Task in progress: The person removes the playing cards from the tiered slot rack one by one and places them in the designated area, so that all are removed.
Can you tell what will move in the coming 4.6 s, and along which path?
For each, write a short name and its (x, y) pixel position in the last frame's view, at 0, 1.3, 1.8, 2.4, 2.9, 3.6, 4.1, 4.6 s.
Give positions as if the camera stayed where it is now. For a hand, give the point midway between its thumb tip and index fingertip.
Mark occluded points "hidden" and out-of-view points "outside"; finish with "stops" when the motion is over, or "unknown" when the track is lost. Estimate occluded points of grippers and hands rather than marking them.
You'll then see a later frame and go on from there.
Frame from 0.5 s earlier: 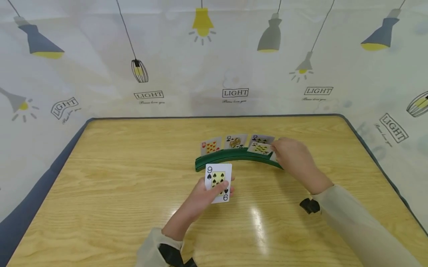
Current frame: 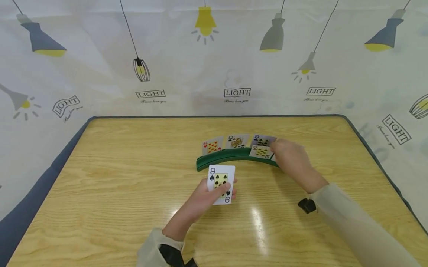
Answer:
nine of hearts card: hidden (209, 179) (213, 185) (213, 186) (209, 186) (213, 153) stops
nine of spades card: (221, 185) (242, 148) (238, 154) (239, 152) stops
nine of clubs card: (261, 152) hidden hidden hidden hidden (259, 151) (259, 151) (296, 141)
left hand: (232, 178) (211, 168) (212, 173) (209, 173) (206, 169) (212, 150) (212, 154) (209, 153)
right hand: (270, 151) (245, 145) (239, 148) (240, 148) (239, 147) (251, 149) (258, 153) (269, 151)

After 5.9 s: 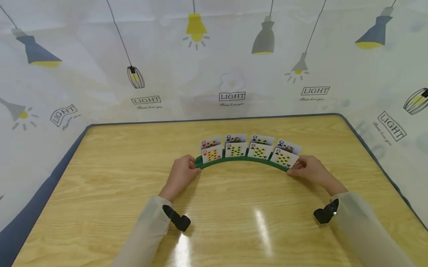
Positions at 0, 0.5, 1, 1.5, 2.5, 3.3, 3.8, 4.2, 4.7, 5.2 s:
green curved card rack: (242, 159) (272, 148) (275, 146) (271, 146) (272, 144) (272, 144) (272, 144) (271, 143) (276, 145) (276, 145)
left hand: (201, 164) (226, 147) (231, 145) (228, 147) (230, 147) (210, 141) (150, 142) (141, 144) (142, 149) (146, 155)
right hand: (287, 169) (310, 165) (312, 163) (309, 161) (309, 158) unknown

